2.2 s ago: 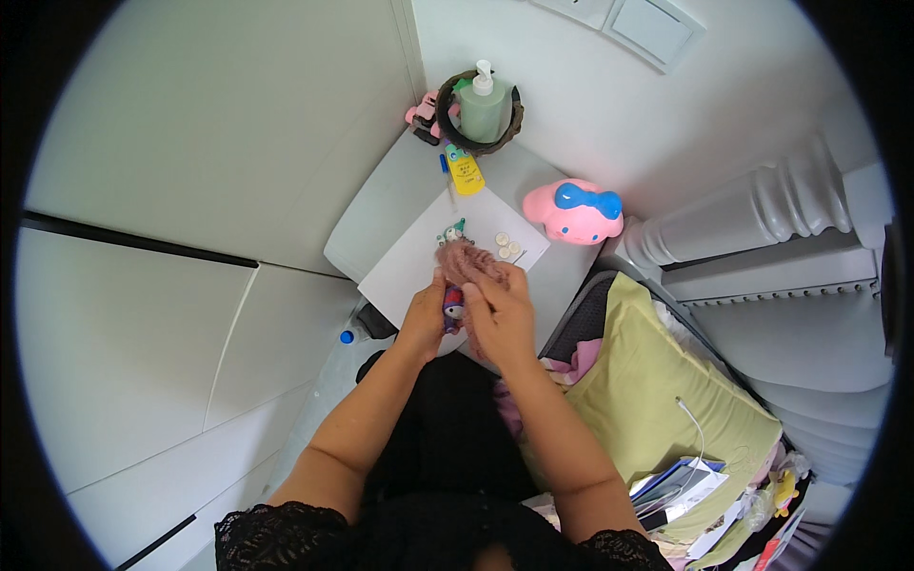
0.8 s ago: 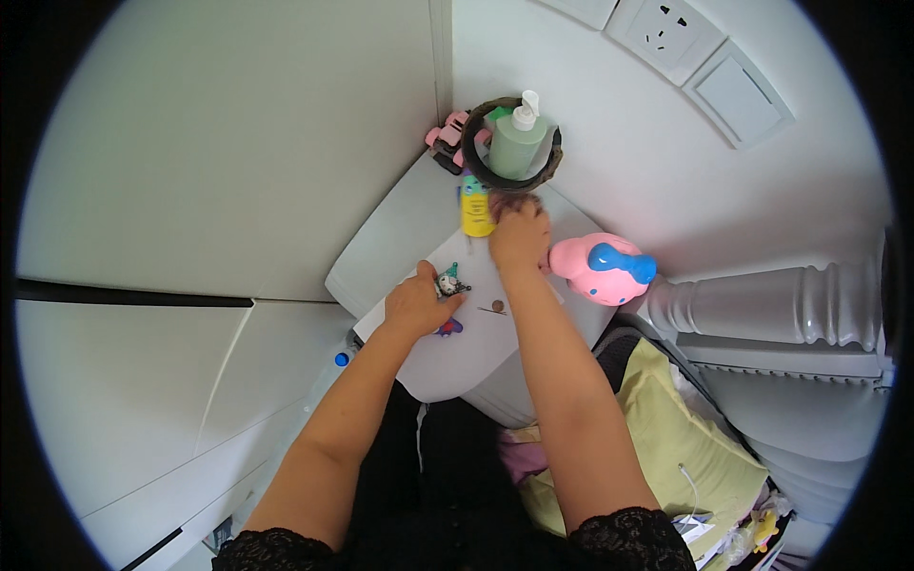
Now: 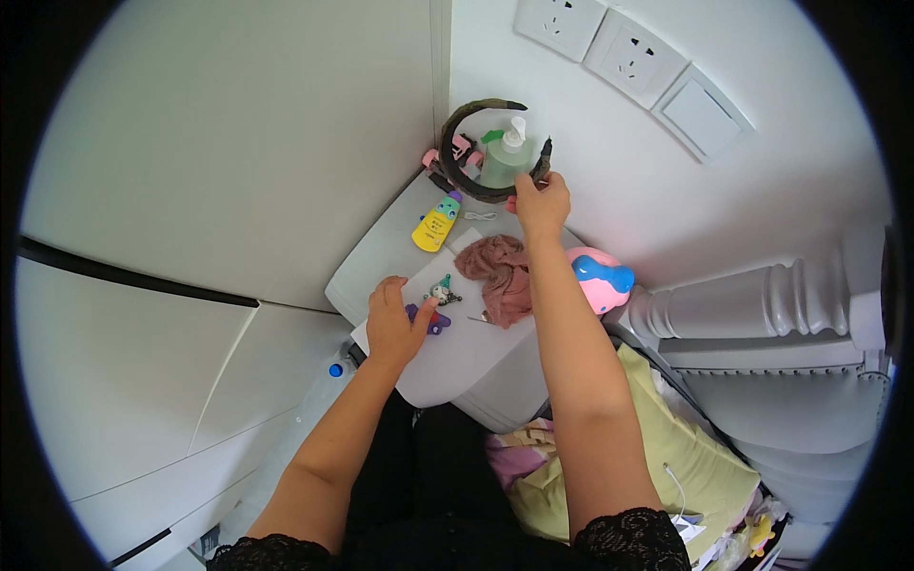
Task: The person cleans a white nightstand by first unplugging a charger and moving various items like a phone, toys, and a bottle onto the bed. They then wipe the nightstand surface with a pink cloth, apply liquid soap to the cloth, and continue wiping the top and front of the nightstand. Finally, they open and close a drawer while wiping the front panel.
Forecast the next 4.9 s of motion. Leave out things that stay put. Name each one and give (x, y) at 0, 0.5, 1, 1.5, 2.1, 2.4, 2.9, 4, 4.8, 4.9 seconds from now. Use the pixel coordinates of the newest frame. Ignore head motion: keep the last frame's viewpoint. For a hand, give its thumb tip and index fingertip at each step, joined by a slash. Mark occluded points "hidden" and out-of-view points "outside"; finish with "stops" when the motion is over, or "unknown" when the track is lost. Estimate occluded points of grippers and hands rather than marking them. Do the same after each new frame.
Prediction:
pink cloth: (497, 274) (497, 274) (497, 274) (497, 274) (497, 274) (497, 274) (497, 274) (511, 316) (551, 409) (555, 399)
green pump bottle: (507, 158) (507, 158) (507, 158) (507, 158) (507, 158) (507, 158) (508, 165) (453, 302) (476, 487) (480, 499)
brown headband: (491, 151) (521, 279) (584, 438) (672, 475) (689, 503) (696, 513) stops
left hand: (434, 302)/(403, 278) (396, 266)/(438, 263) (522, 456)/(545, 430) (546, 512)/(559, 444) (455, 375)/(447, 351) (438, 314)/(430, 296) (447, 271)/(432, 244) (490, 339)/(432, 284) (449, 504)/(523, 445) (447, 507)/(531, 458)
right hand: (522, 176)/(531, 178) (585, 295)/(592, 278) (628, 464)/(698, 430) (699, 452)/(699, 441) (662, 434)/(680, 400) (497, 234)/(525, 200) (481, 171)/(530, 155) (530, 362)/(521, 331) (559, 375)/(530, 367) (564, 368)/(527, 351)

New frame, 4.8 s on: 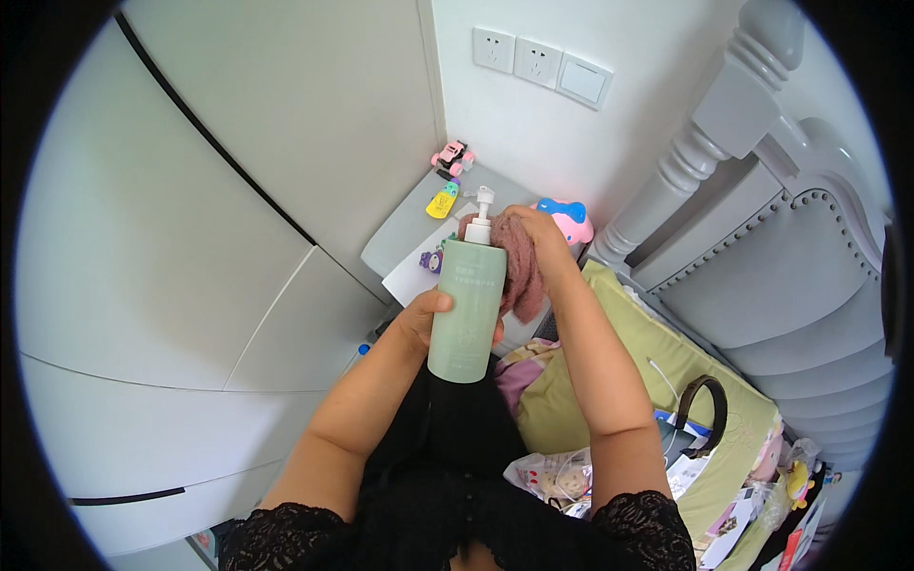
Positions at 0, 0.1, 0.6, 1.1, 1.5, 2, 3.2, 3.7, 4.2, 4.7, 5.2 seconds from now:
pink cloth: (520, 264) (522, 260) (488, 225) (530, 244) (473, 242) (468, 269) (488, 299) (476, 315) (504, 214) (498, 236) (460, 299)
green pump bottle: (467, 303) (470, 306) (483, 299) (470, 269) (448, 257) (436, 243) (419, 234) (438, 252) (468, 287) (451, 272) (414, 265)
left hand: (446, 299)/(502, 284) (444, 297)/(506, 285) (459, 275)/(512, 274) (492, 285)/(453, 247) (471, 268)/(439, 238) (460, 264)/(419, 233) (392, 216)/(431, 220) (431, 253)/(432, 224) (471, 286)/(462, 252) (472, 299)/(442, 248) (402, 264)/(413, 243)
right hand: (513, 225)/(495, 223) (516, 221)/(493, 217) (517, 223)/(494, 217) (525, 245)/(536, 213) (481, 274)/(469, 238) (483, 294)/(469, 253) (497, 286)/(498, 260) (493, 284)/(496, 269) (500, 216)/(487, 212) (494, 262)/(503, 234) (449, 308)/(462, 277)

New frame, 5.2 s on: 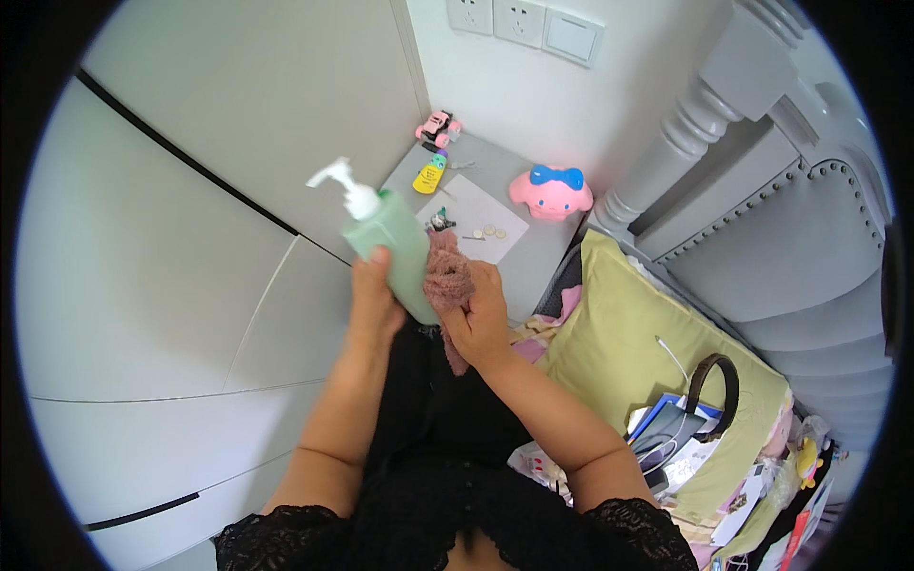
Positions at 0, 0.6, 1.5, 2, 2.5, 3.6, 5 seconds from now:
pink cloth: (448, 283) (491, 313) (530, 136) (500, 164) (463, 154) (432, 159) (485, 165)
green pump bottle: (396, 250) (453, 210) (543, 271) stops
pink toy truck: (438, 130) (438, 130) (438, 130) (445, 126) (393, 181) (368, 220) (438, 130)
left hand: (380, 251)/(394, 225) (481, 231)/(446, 193) (491, 227)/(484, 199) (448, 138)/(432, 134) (403, 199)/(382, 186) (373, 245)/(357, 233) (384, 249)/(372, 245)
right hand: (437, 295)/(448, 259) (532, 280)/(499, 279) (569, 76)/(539, 78) (501, 167)/(503, 149) (467, 147)/(468, 130) (442, 160)/(425, 152) (486, 186)/(487, 158)

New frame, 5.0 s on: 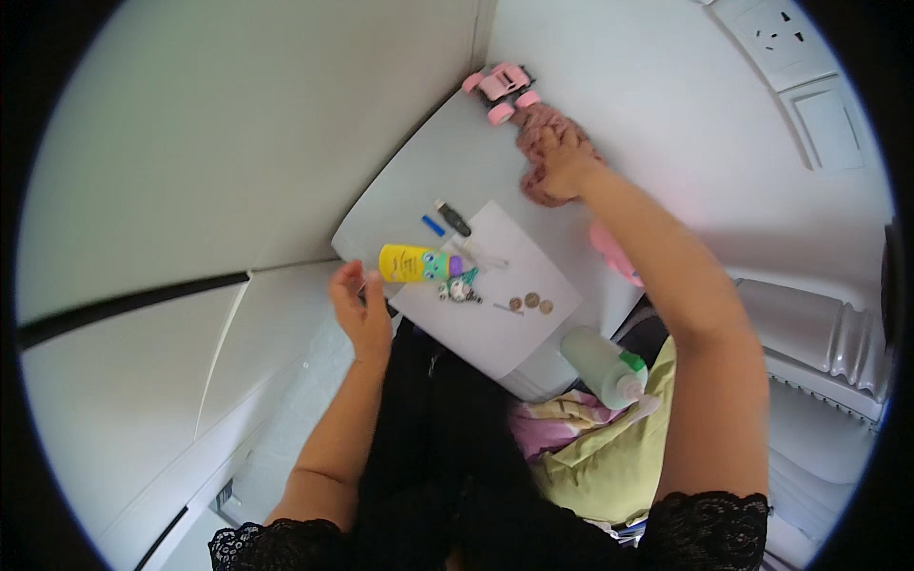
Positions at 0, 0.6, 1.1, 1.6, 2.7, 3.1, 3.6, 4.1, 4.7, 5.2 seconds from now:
pink cloth: (548, 148) (473, 198) (489, 201) stops
yellow cartoon bottle-shaped toy: (416, 264) (419, 270) (364, 333) (369, 480) (675, 502) (684, 491) stops
teal and white cartoon figure: (460, 288) (460, 288) (460, 288) (426, 325) (635, 472) (686, 502) stops
white paper sheet: (488, 297) (488, 297) (488, 297) (488, 297) (488, 297) (489, 319) (478, 314) (478, 316) (487, 310) (489, 313)
black USB drive: (453, 217) (453, 217) (453, 217) (453, 217) (453, 217) (453, 217) (443, 224) (432, 233) (649, 519) (700, 495)
small blue stick: (433, 224) (433, 224) (433, 224) (433, 224) (433, 224) (433, 224) (433, 224) (416, 208) (650, 485) (706, 476)
left hand: (385, 270)/(365, 257) (426, 287)/(425, 244) (394, 322)/(378, 301) (365, 457)/(373, 442) (577, 476)/(582, 452) (436, 282)/(426, 270) (406, 295)/(381, 284) (411, 300)/(393, 288) (396, 300)/(387, 294) (401, 293)/(396, 285)
right hand: (543, 181)/(551, 135) (496, 226)/(473, 194) (434, 227)/(427, 213) (431, 341)/(428, 306) (668, 519)/(695, 505) (482, 375)/(494, 343) (449, 222)/(451, 212) (423, 239)/(431, 234) (636, 512)/(637, 504) (709, 489)/(704, 498)

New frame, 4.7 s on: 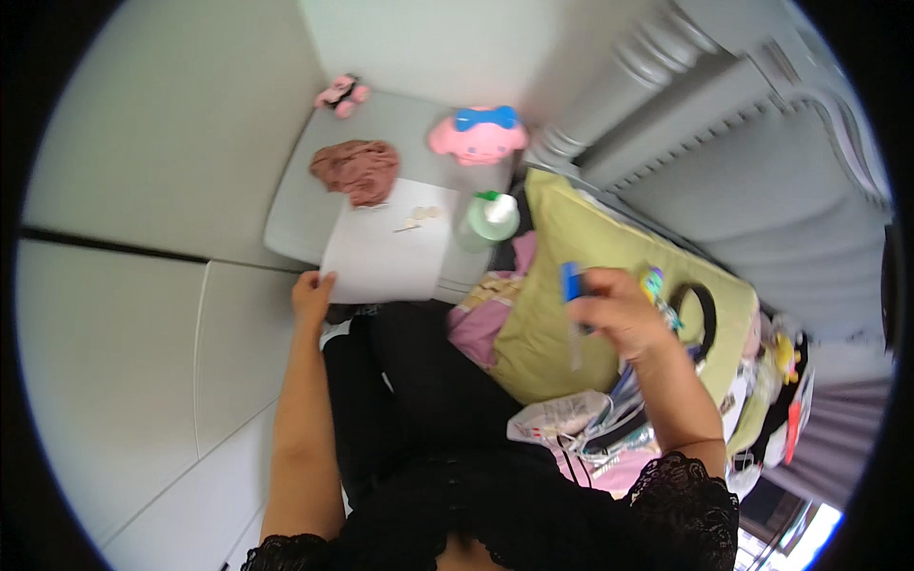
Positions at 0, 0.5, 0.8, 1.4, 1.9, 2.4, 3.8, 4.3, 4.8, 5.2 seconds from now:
white paper sheet: (390, 243) (386, 239) (388, 242) (362, 267) (360, 274) (363, 273) (368, 275) (365, 276) (363, 304) (352, 310)
black USB drive: (584, 303) (695, 327) hidden hidden hidden hidden hidden hidden hidden hidden
small blue stick: (570, 281) (692, 312) stops
silver hair clip: (370, 206) (370, 206) (370, 206) (370, 206) (370, 206) (370, 206) (412, 250) (400, 266) (435, 286) hidden
thin metal pin: (407, 228) (407, 228) (407, 228) (407, 228) (407, 228) (407, 228) (394, 236) (385, 242) (390, 250) (401, 270)
coin: (420, 214) (420, 214) (420, 214) (420, 214) (406, 230) hidden hidden hidden hidden hidden
coin: (433, 213) (433, 213) (433, 213) (418, 233) hidden hidden hidden hidden hidden hidden
left hand: (329, 276)/(323, 278) (328, 264)/(324, 264) (339, 277)/(330, 275) (283, 280)/(296, 273) (346, 311)/(344, 302) (351, 312)/(349, 302) (359, 313)/(362, 307) (361, 317)/(358, 306) (359, 360)/(352, 344) (357, 373)/(350, 354)
right hand: (570, 308)/(573, 307) (700, 318)/(704, 332) (658, 311)/(660, 308) (412, 248)/(416, 237) (409, 230)/(415, 219) (402, 210)/(402, 209) (404, 232)/(411, 226) (394, 248)/(400, 247) (420, 259)/(423, 256) (398, 249)/(397, 238)

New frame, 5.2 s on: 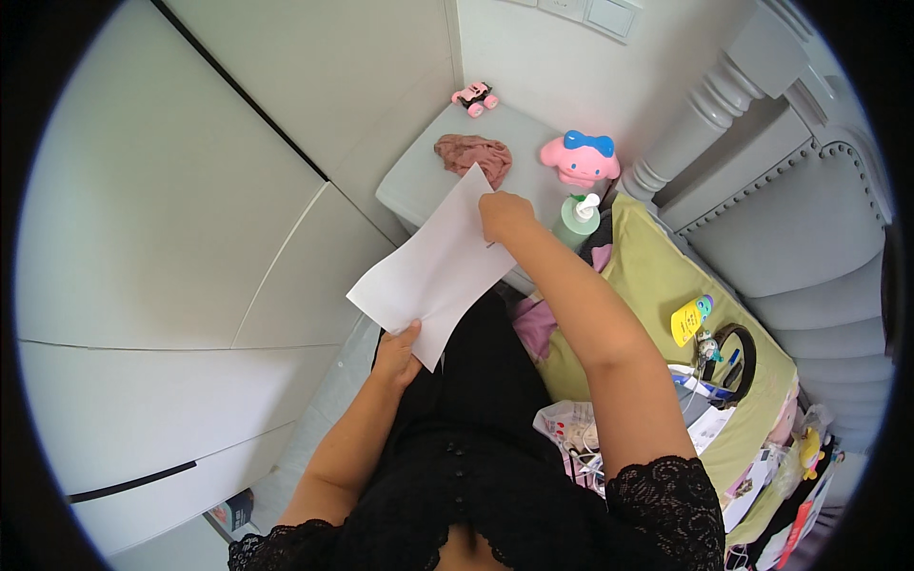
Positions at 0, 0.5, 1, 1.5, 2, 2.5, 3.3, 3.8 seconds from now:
white paper sheet: (436, 267) (448, 268) (451, 268) (453, 267) (457, 269) (465, 254) (568, 299) (538, 300)
silver hair clip: hidden hidden hidden (536, 233) (560, 239) (607, 254) (633, 490) (627, 549)
thin metal pin: (490, 244) (503, 239) (504, 240) (510, 240) (531, 234) (566, 225) hidden hidden
left hand: (419, 321)/(418, 307) (427, 317)/(425, 302) (425, 318)/(427, 302) (425, 317)/(426, 300) (431, 316)/(432, 299) (427, 316)/(426, 299) (491, 346)/(494, 338) (472, 352)/(475, 341)
right hand: (492, 227)/(493, 219) (522, 223)/(514, 217) (516, 222)/(509, 225) (522, 223)/(518, 220) (520, 246)/(518, 246) (577, 205)/(571, 202) (612, 524)/(613, 519) (652, 451)/(646, 434)

